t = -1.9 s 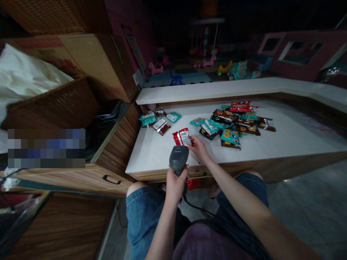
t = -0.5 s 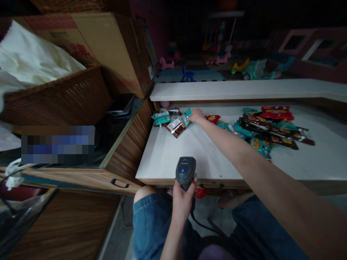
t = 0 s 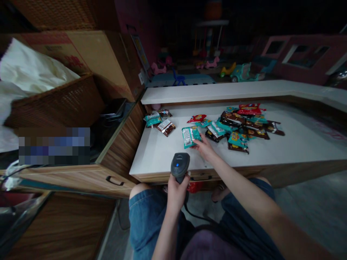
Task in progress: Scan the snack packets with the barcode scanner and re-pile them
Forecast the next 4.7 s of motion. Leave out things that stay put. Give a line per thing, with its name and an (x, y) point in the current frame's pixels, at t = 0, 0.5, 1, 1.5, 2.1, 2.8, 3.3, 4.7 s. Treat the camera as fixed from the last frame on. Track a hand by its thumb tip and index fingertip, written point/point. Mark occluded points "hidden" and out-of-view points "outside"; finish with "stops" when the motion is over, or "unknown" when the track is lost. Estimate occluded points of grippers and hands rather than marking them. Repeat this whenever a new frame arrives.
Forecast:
gray handheld barcode scanner: (179, 166) (186, 167) (183, 167) (179, 168) (171, 170) stops
teal snack packet: (191, 136) (193, 133) (196, 130) (202, 135) stops
brown snack packet: (166, 127) (166, 127) (166, 127) (166, 127) (170, 135) (177, 144) (180, 135) (197, 129)
left hand: (190, 173)/(186, 174) (196, 174)/(192, 174) (193, 175)/(189, 175) (190, 175)/(185, 175) (181, 176)/(178, 175) (181, 178)/(177, 180) (181, 178)/(177, 180) (179, 178)/(176, 177)

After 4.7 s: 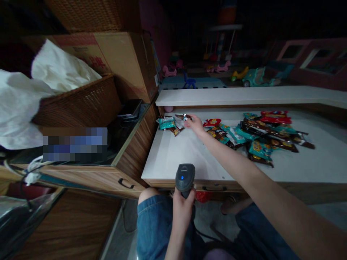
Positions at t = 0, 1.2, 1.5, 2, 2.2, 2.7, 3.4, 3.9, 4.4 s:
brown snack packet: (183, 117) (195, 146) (202, 136) (223, 127) stops
teal snack packet: (166, 123) (166, 123) (166, 123) (166, 123) (166, 123) (166, 124) (194, 151) stops
left hand: (196, 186)/(191, 184) (203, 190)/(197, 190) (202, 190)/(195, 190) (202, 189)/(196, 186) (200, 188)/(194, 185) (192, 188)/(188, 187) (199, 191)/(193, 191) (200, 191)/(193, 193) (199, 193)/(191, 194)
right hand: (184, 119)/(185, 116) (202, 156)/(201, 147) (205, 144)/(203, 135) (219, 131)/(221, 127) (193, 128)/(192, 125) (170, 125)/(173, 124) (200, 148)/(199, 145) stops

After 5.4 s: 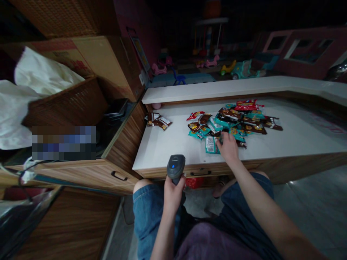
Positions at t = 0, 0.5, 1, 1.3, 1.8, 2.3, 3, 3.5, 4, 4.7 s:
gray handheld barcode scanner: (175, 168) (172, 168) (169, 168) (168, 165) (173, 161) (171, 163) (172, 165) (166, 168) (167, 165) (170, 161)
brown snack packet: (163, 123) (163, 123) (167, 127) (172, 136) (177, 140) (181, 135) (206, 137) (209, 137) stops
brown snack packet: (153, 118) (153, 118) (153, 118) (153, 118) (153, 118) (153, 118) (153, 118) (152, 120) (161, 128) (174, 140)
left hand: (186, 175)/(181, 174) (182, 173)/(179, 175) (179, 174)/(175, 175) (179, 171)/(176, 173) (183, 167)/(180, 167) (182, 170)/(179, 169) (181, 170)/(178, 170) (174, 172)/(172, 172) unknown
right hand: (218, 140)/(219, 134) (168, 126)/(169, 123) (168, 132)/(171, 125) (175, 146)/(177, 138) (179, 149)/(182, 141) (186, 144)/(186, 136) (206, 143)/(202, 136) (153, 123)/(157, 124) (164, 133)/(165, 129) (179, 146)/(177, 140)

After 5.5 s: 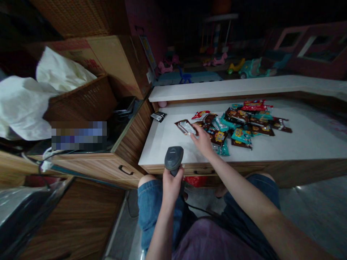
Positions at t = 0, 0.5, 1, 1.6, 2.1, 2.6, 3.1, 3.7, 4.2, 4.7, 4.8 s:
gray handheld barcode scanner: (173, 160) (176, 160) (172, 163) (170, 166) (175, 164) (177, 164) (176, 165) (226, 160) (236, 166) (217, 160) (212, 159)
brown snack packet: (185, 127) (209, 119) stops
black and white snack packet: (159, 116) (159, 116) (159, 116) (161, 123) (171, 129) (183, 136) (188, 139) (191, 140) (190, 141) (191, 136) (193, 137)
left hand: (184, 166)/(181, 165) (185, 166)/(183, 166) (179, 167)/(178, 167) (178, 170)/(176, 171) (185, 171)/(181, 171) (187, 171)/(182, 172) (187, 171)/(183, 172) (217, 171)/(216, 166) (191, 139)/(184, 139) stops
right hand: (192, 134)/(190, 126) (209, 126)/(209, 116) (164, 120)/(165, 118) (166, 125)/(168, 123) unknown

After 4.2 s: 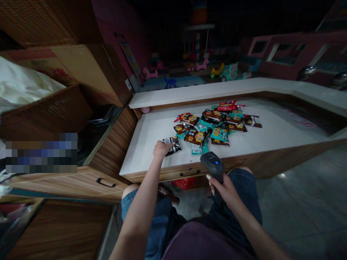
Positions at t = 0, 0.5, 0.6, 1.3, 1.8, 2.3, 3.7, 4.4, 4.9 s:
gray handheld barcode scanner: (214, 165) (196, 162) (192, 162) (195, 163) (209, 163) (209, 164) (201, 162) (206, 161) (197, 164)
brown snack packet: (195, 137) (195, 137) (195, 137) (195, 137) (195, 137) (193, 136) (147, 137) stops
brown snack packet: (190, 119) (190, 119) (190, 119) (190, 119) (190, 119) (190, 119) (190, 119) (190, 119) (173, 141)
black and white snack packet: (172, 146) (171, 141) (172, 142) (163, 140) (145, 140) (142, 141) stops
left hand: (174, 144)/(167, 144) (169, 142)/(166, 144) (170, 143)/(167, 144) (161, 141)/(155, 142) (155, 144)/(147, 138) (190, 143)/(194, 136) (148, 143)/(148, 135) (189, 125)/(192, 117) (169, 143)/(170, 142)
right hand: (206, 176)/(211, 180) (194, 173)/(195, 171) (189, 173)/(191, 169) (192, 174)/(195, 174) (203, 173)/(207, 173) (204, 174)/(208, 175) (197, 172)/(199, 173) (202, 171)/(205, 171) (193, 174)/(195, 175)

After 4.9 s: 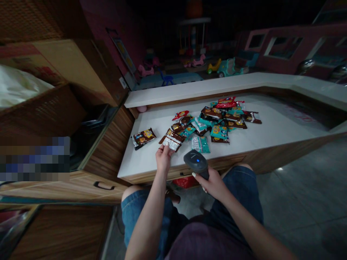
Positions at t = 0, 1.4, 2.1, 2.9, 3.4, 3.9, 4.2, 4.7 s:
gray handheld barcode scanner: (197, 163) (199, 163) (202, 163) (190, 161) (190, 161) (192, 161) (193, 162) (187, 164)
brown snack packet: (185, 121) (185, 121) (186, 120) (178, 142) (179, 143) (180, 147) (170, 143) (170, 142)
brown snack packet: (172, 140) (141, 131) stops
left hand: (167, 143)/(168, 142) (148, 138)/(142, 129) (186, 121)/(177, 118) (182, 151)/(166, 136) (183, 151)/(170, 137) (177, 147)/(173, 145) (167, 146)/(167, 144) (169, 147)/(164, 145)
right hand: (194, 174)/(196, 174) (197, 173)/(199, 173) (200, 174)/(200, 171) (189, 173)/(189, 169) (189, 173)/(191, 170) (190, 172)/(192, 171) (190, 172)/(192, 172) (185, 175)/(186, 171)

